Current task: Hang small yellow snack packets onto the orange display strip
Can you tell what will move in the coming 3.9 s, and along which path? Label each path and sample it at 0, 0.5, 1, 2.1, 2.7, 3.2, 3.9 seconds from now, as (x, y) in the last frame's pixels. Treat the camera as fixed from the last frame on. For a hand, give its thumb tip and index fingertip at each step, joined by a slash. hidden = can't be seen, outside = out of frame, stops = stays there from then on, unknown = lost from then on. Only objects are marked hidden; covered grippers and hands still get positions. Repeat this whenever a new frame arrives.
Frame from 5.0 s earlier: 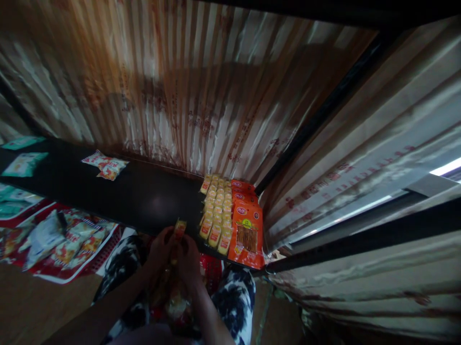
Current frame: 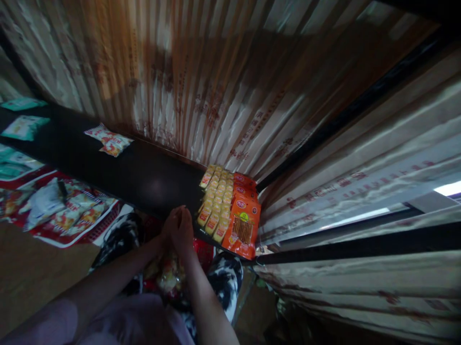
right hand: (176, 219)/(181, 208) (172, 254)/(173, 241) (168, 266)/(166, 264) (180, 259)/(178, 250) (179, 261)/(176, 257) stops

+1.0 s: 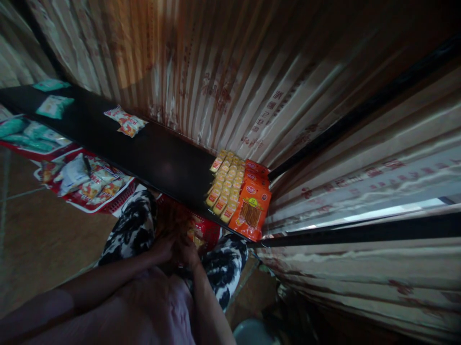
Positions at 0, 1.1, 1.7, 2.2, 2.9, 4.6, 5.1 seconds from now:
left hand: (173, 246)/(182, 237) (174, 238)/(183, 229) stops
right hand: (178, 239)/(177, 238) (189, 234)/(187, 226) (188, 236)/(185, 232) (189, 233)/(186, 231) (188, 235)/(188, 233) (177, 230)/(176, 226) (176, 233)/(178, 229)

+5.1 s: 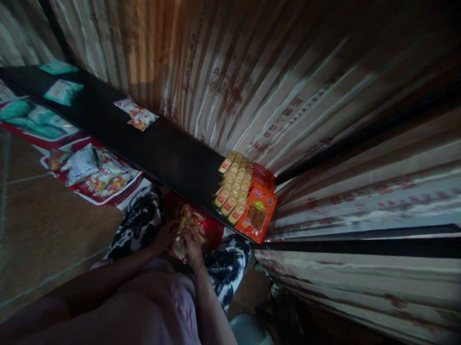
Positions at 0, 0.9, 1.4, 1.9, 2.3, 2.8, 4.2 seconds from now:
small yellow snack packet: (181, 227) (186, 224) (188, 218) (195, 210) (202, 198) (210, 186) (222, 169)
left hand: (177, 227)/(181, 224) (178, 231)/(182, 223) (181, 227)/(182, 219) (188, 216)/(190, 210) (194, 204)/(196, 199) (202, 190)/(204, 186) (218, 175)/(220, 172)
right hand: (184, 231)/(185, 226) (186, 231)/(185, 225) (188, 228)/(188, 219) (195, 220)/(197, 211) (201, 211)/(203, 202) (205, 198)/(211, 188) (217, 176)/(221, 173)

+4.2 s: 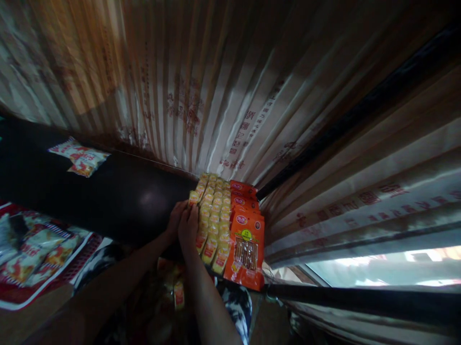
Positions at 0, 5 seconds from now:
left hand: (189, 209)/(192, 203) (178, 238)/(180, 233)
right hand: (187, 211)/(194, 205) (168, 245)/(169, 233)

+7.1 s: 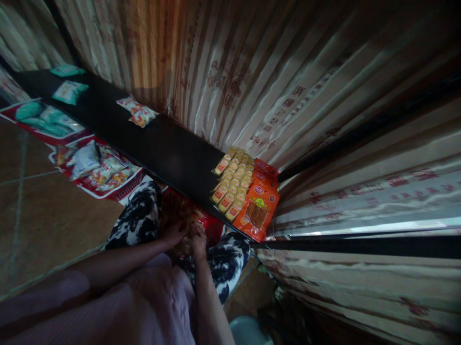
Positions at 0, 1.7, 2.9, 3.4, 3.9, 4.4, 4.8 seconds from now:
small yellow snack packet: hidden hidden (178, 211) (181, 209) (183, 206) (195, 196) (202, 184)
left hand: (187, 228)/(188, 225) (173, 220)/(174, 217) (177, 215)/(174, 214) (174, 218)/(176, 211) (176, 215)/(179, 208) (187, 205)/(190, 199) (191, 193)/(196, 187)
right hand: (193, 228)/(188, 225) (183, 217)/(179, 214) (179, 218)/(176, 217) (181, 218)/(181, 212) (185, 215)/(185, 206) (194, 207)/(194, 200) (201, 196)/(203, 189)

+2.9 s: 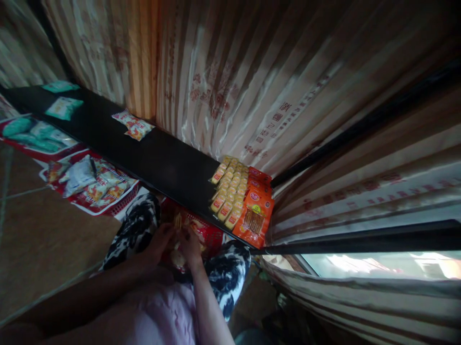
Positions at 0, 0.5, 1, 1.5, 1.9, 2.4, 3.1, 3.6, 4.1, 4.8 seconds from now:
small yellow snack packet: (178, 223) (181, 221) (183, 217) (194, 207) (201, 195) (207, 186) (215, 179) (218, 178) (217, 180) (222, 174)
left hand: (177, 228)/(174, 227) (175, 231)/(176, 224) (177, 228)/(179, 220) (187, 217)/(190, 210) (191, 204)/(195, 197) (197, 196)/(201, 190) (207, 184)/(210, 182) (211, 182)/(215, 181) (212, 182)/(216, 181) (220, 174)/(223, 170)
right hand: (179, 231)/(177, 230) (182, 231)/(181, 224) (185, 227)/(185, 218) (194, 218)/(194, 211) (201, 207)/(202, 200) (204, 200)/(204, 191) (210, 190)/(209, 184) (212, 187)/(213, 180) (226, 190)/(226, 182) (235, 191)/(238, 184)

